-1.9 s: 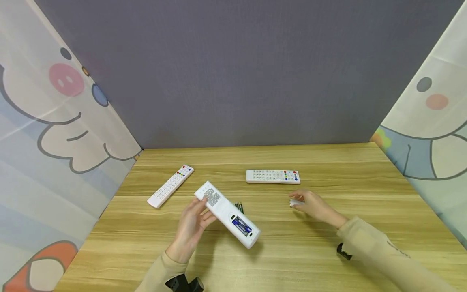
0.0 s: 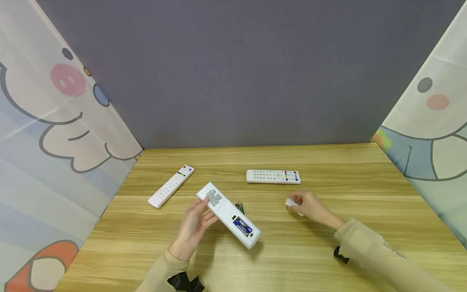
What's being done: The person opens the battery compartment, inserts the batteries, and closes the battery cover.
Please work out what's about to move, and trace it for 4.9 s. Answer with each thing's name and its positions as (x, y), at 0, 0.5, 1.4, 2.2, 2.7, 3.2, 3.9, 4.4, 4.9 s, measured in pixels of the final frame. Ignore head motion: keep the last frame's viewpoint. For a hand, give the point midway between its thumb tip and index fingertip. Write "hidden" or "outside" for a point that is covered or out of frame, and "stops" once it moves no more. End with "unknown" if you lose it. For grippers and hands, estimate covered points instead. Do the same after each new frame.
white remote control: (229, 216) (231, 214) (237, 210) (241, 208) stops
white battery cover: (294, 207) (288, 208) (275, 212) (262, 213) (260, 214) (260, 216) (258, 219) (258, 220) (255, 223)
left hand: (206, 202) (209, 200) (216, 196) (221, 194) stops
right hand: (291, 206) (286, 207) (273, 210) (259, 215) (258, 216) (256, 219) (253, 222) (253, 223) (255, 235)

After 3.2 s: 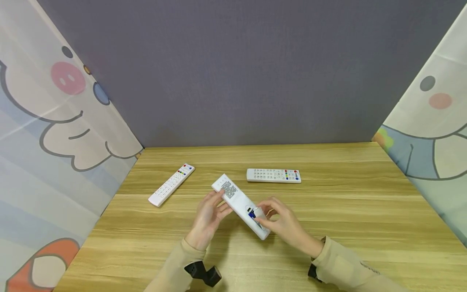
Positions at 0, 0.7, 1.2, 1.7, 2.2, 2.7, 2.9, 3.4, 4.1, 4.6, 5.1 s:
white remote control: (242, 207) (242, 207) (243, 208) (241, 209) (241, 210) (242, 210) (242, 211) (243, 210) (242, 211) (239, 210) (232, 213)
white battery cover: (260, 215) (258, 218) (258, 219) (255, 222) (255, 223) (256, 224) (257, 225) (258, 225) (256, 226) hidden hidden
right hand: (256, 218) (253, 221) (253, 222) (255, 234) (255, 237) (255, 239) (255, 239) (255, 238) (253, 236) (249, 237) (247, 246)

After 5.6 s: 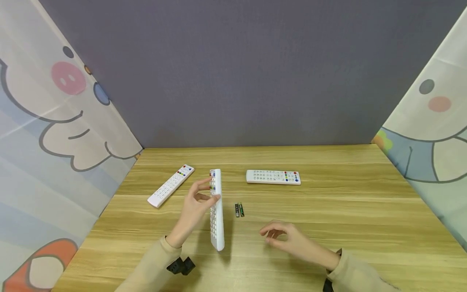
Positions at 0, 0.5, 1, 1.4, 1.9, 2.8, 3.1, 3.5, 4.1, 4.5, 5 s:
white remote control: (217, 210) (200, 203) (190, 198) (187, 199) (185, 199) stops
left hand: (213, 191) (205, 188) (200, 187) (196, 189) (193, 190) (194, 190) (194, 190) (200, 185) (224, 176) (241, 175) (259, 174)
right hand: (264, 242) (285, 229) (300, 221) stops

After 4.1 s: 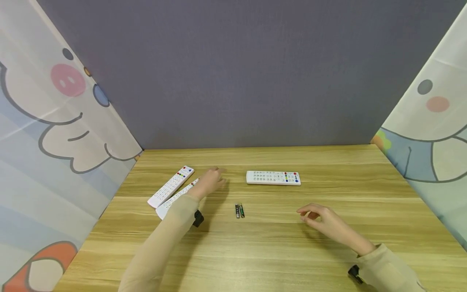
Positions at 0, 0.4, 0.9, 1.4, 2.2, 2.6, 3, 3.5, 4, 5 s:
white remote control: (274, 178) (274, 178) (274, 178) (274, 178) (274, 179) (274, 180) (276, 175) (274, 168) (270, 165) (257, 168)
left hand: (224, 177) (241, 176) (259, 175) (269, 178) (269, 182) (270, 183) (271, 179) (270, 173) (268, 171) (257, 175)

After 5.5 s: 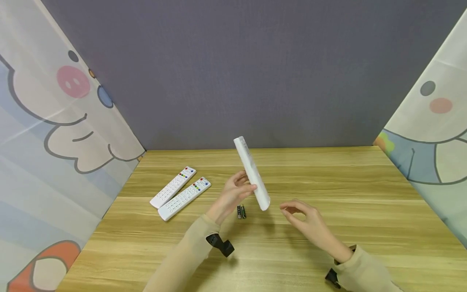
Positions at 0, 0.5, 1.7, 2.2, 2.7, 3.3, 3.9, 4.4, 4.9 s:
white remote control: (252, 174) (251, 179) (253, 185) (253, 190) (252, 192) (250, 194) (250, 196) (250, 198) (251, 200)
left hand: (253, 180) (253, 185) (250, 185) (237, 178) (232, 179) (231, 182) (229, 184) (230, 186) (232, 188)
right hand: (283, 214) (277, 209) (273, 212) (274, 216) (274, 218) (273, 223) (271, 224) (267, 222) (261, 217)

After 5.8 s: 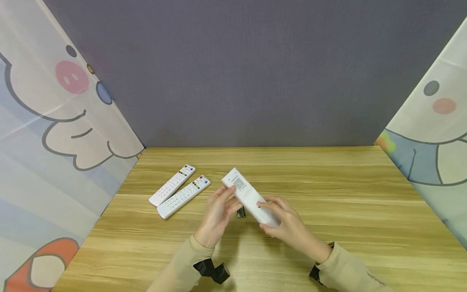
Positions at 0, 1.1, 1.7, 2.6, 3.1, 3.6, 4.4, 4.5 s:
white remote control: (252, 201) (252, 203) (248, 201) (247, 203) (243, 203) (233, 203) (221, 207) (221, 208)
white battery cover: (267, 214) (268, 216) (270, 214) (271, 206) (278, 201) (285, 200) (292, 206) (292, 207)
left hand: (234, 187) (236, 189) (231, 188) (228, 189) (223, 190) (211, 190) (198, 194) (197, 194)
right hand: (260, 220) (261, 222) (267, 216) (271, 210) (278, 204) (284, 203) (291, 209) (291, 209)

